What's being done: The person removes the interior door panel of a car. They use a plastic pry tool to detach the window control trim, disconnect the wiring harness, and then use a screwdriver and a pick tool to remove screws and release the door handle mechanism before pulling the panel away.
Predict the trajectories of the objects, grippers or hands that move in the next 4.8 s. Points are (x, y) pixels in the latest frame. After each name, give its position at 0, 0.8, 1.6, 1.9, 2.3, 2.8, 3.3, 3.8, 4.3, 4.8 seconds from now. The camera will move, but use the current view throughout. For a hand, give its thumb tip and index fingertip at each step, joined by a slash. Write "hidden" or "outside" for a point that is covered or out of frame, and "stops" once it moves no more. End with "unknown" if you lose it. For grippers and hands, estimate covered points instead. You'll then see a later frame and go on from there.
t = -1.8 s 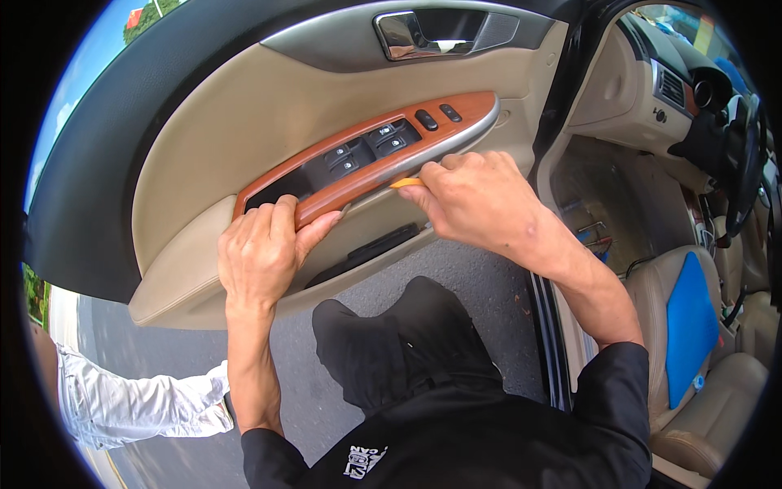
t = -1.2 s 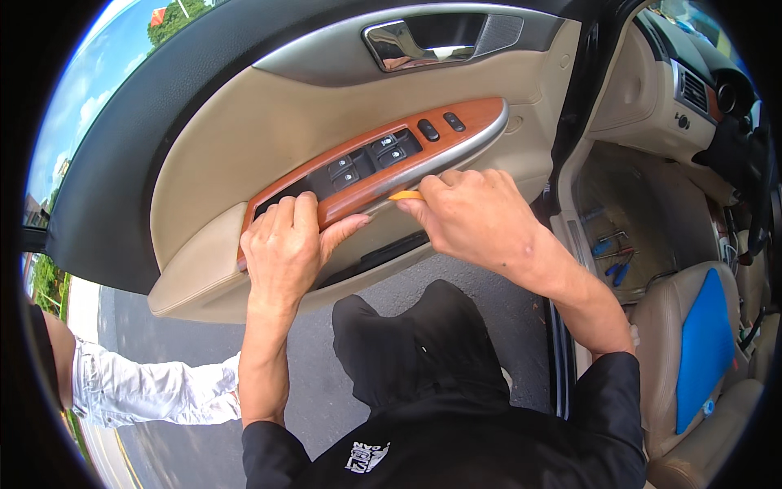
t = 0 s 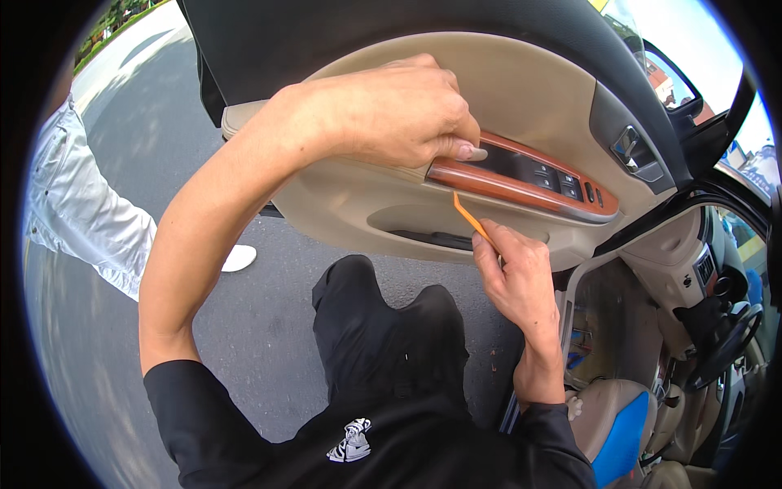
orange plastic pry tool: (474, 222) (458, 233) (452, 234) (439, 240) (432, 217) (457, 242) (487, 129) (476, 138) (464, 148) hidden
wood-grain window switch panel: (528, 176) (516, 172) (523, 167) (524, 166) (524, 166) (528, 164) (508, 165) (496, 171) (489, 184) (490, 200)
left hand: (469, 150)/(465, 137) (410, 142)/(458, 132) (401, 161)/(447, 144) (412, 239)/(412, 202) (429, 233)/(422, 199) (423, 247)/(425, 194) (449, 244)/(437, 188) (446, 280)/(448, 197) (450, 272)/(448, 203) (451, 270)/(452, 199)
right hand: (479, 240)/(485, 225) (453, 230)/(467, 233) (442, 232)/(459, 228) (426, 235)/(443, 227) (423, 240)/(438, 223) (446, 258)/(462, 220) (528, 141)/(513, 118) (526, 139)/(499, 121) (508, 142)/(485, 125) (494, 114)/(483, 108)

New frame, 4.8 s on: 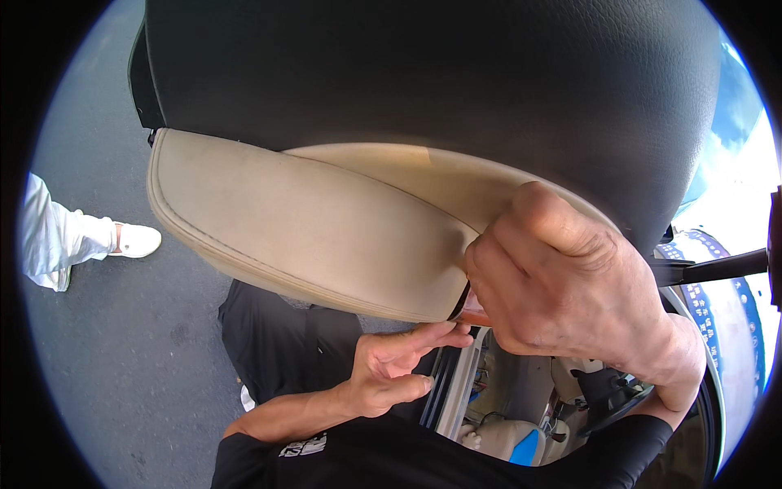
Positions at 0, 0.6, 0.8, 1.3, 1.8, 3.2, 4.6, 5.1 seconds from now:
orange plastic pry tool: hidden hidden hidden (669, 285) (522, 342) (532, 366) (568, 340) (562, 330)
wood-grain window switch panel: (474, 312) (521, 330) (537, 336) (565, 337) (537, 309) (565, 327) (550, 310) (551, 305)
left hand: (426, 385)/(451, 324) (438, 384)/(462, 328) (462, 395)/(492, 338) (513, 344)/(484, 340) (490, 289)/(453, 299) (485, 299)/(488, 307) (500, 327)/(555, 300) (508, 321)/(543, 320)
right hand: (541, 262)/(538, 259) (497, 274)/(518, 274) (479, 261)/(491, 271) (651, 305)/(674, 314) (535, 324)/(551, 313) (537, 337)/(553, 330) (559, 351)/(577, 331) (564, 341)/(562, 339)

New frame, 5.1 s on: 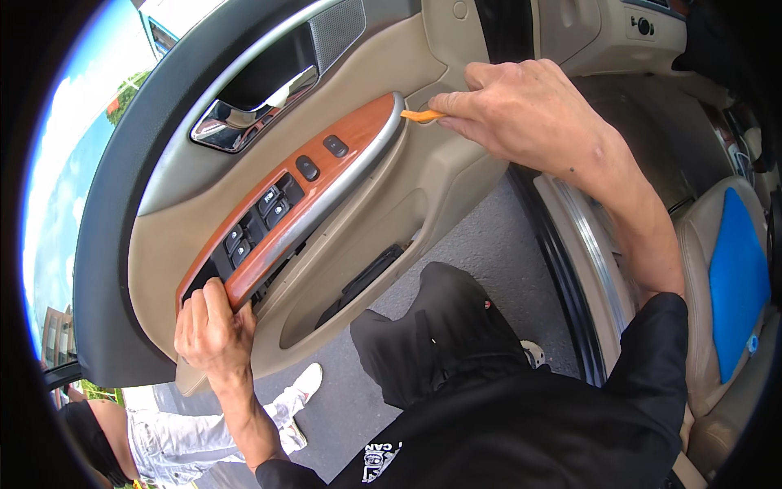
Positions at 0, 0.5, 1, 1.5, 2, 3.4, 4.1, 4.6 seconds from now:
orange plastic pry tool: (424, 116) (419, 118) (411, 119) (410, 119) hidden (338, 123) (337, 154) (435, 127)
wood-grain window switch panel: (269, 214) (270, 214) (270, 216) (272, 213) (238, 217) (236, 236) (248, 240) (286, 231)
left hand: (230, 302)/(218, 288) (233, 300)/(219, 285) (227, 305)/(217, 287) (226, 306)/(217, 286) (210, 307)/(201, 296) (225, 309)/(206, 294) (241, 282)/(217, 285) (263, 328)/(228, 312)
right hand: (454, 114)/(468, 107) (444, 117)/(435, 100) (443, 119)/(429, 98) (418, 125)/(437, 117) (396, 78)/(427, 59) (331, 135)/(324, 138) (317, 159)/(313, 164) (395, 140)/(387, 110)

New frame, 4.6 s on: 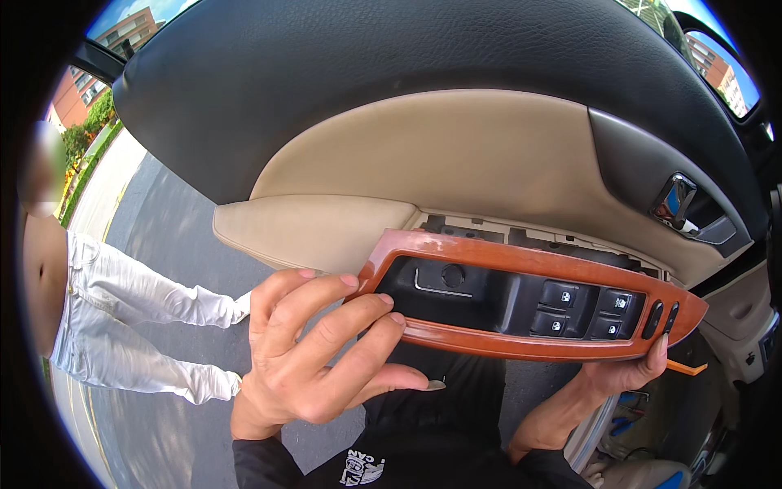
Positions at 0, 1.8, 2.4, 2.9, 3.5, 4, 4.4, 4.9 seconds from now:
orange plastic pry tool: (679, 368) (655, 332) (639, 305) (618, 302) (665, 403) (664, 391) (681, 377) (702, 363)
wood-grain window switch panel: (538, 303) (589, 289) (626, 326) (628, 321) (561, 333) (552, 321) (562, 327) (577, 329)
left hand: (422, 387)/(385, 329) (401, 295)/(412, 277) (557, 387)/(553, 385) (495, 370)/(494, 362) (386, 353)/(391, 306) (426, 339)/(433, 315) (441, 358)/(415, 351) (438, 353)/(477, 317)
right hand: (661, 343)/(660, 286) (654, 328)/(634, 319) (642, 318)/(621, 306) (641, 323)/(620, 301) (640, 385)/(665, 311) (641, 379)/(659, 326) (662, 359)/(671, 300) (679, 348)/(680, 293)

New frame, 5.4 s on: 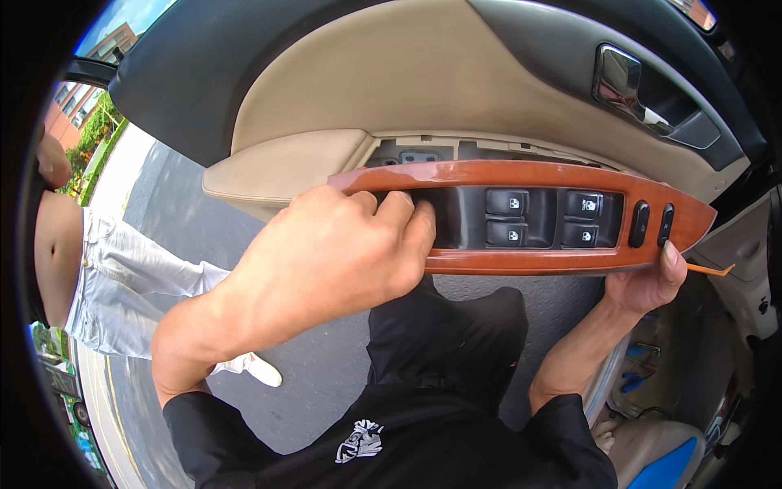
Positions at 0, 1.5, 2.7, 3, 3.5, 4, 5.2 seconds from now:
orange plastic pry tool: (704, 270) (704, 257) (646, 361) stops
wood-grain window switch panel: (519, 220) (523, 204) (524, 188) (516, 172) (519, 184) (523, 192) (543, 213)
left hand: (374, 236)/(374, 226) (402, 288)/(395, 201) (365, 262)/(399, 210) (357, 247)/(398, 192) (355, 249)/(401, 184) (358, 260)/(398, 198) (380, 282)/(412, 209)
right hand: (670, 249)/(658, 186) (679, 222)/(646, 201) (625, 308)/(630, 301) (411, 286)/(396, 228) (405, 261)/(413, 230) (433, 288)/(430, 254) (487, 316)/(465, 245)

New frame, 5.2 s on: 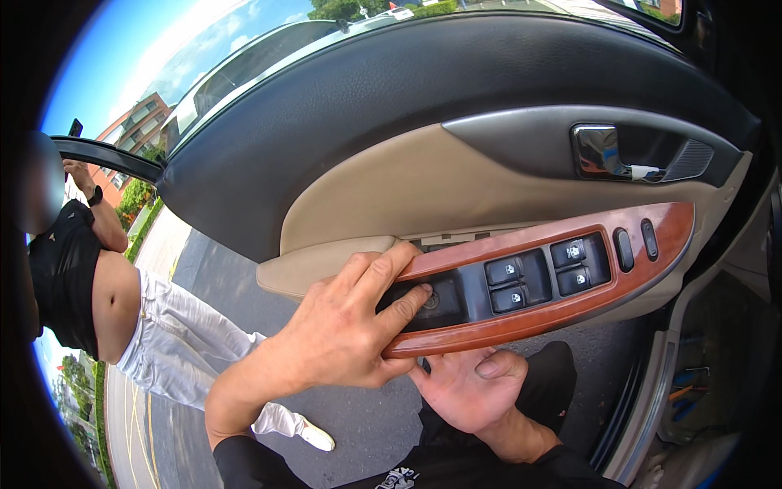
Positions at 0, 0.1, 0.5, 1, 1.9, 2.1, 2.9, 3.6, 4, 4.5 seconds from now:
wood-grain window switch panel: (538, 279) (537, 278) (538, 285) (537, 285) (505, 251) (499, 252) (510, 275) (526, 284) (517, 280) (509, 262)
left hand: (399, 351)/(419, 291) (401, 353)/(419, 293) (403, 356)/(418, 298) (399, 351)/(424, 294) (390, 334)/(395, 279) (388, 340)/(390, 287) (372, 342)/(379, 305) (399, 324)/(416, 309) (388, 318)/(396, 301) (375, 304)/(384, 286)
right hand: (492, 376)/(464, 318) (488, 373)/(460, 317) (483, 375)/(454, 313) (472, 370)/(453, 322) (435, 335)/(420, 301) (438, 328)/(415, 296) (450, 345)/(431, 324) (450, 362)/(441, 337) (431, 355)/(426, 334) (423, 343)/(407, 318)

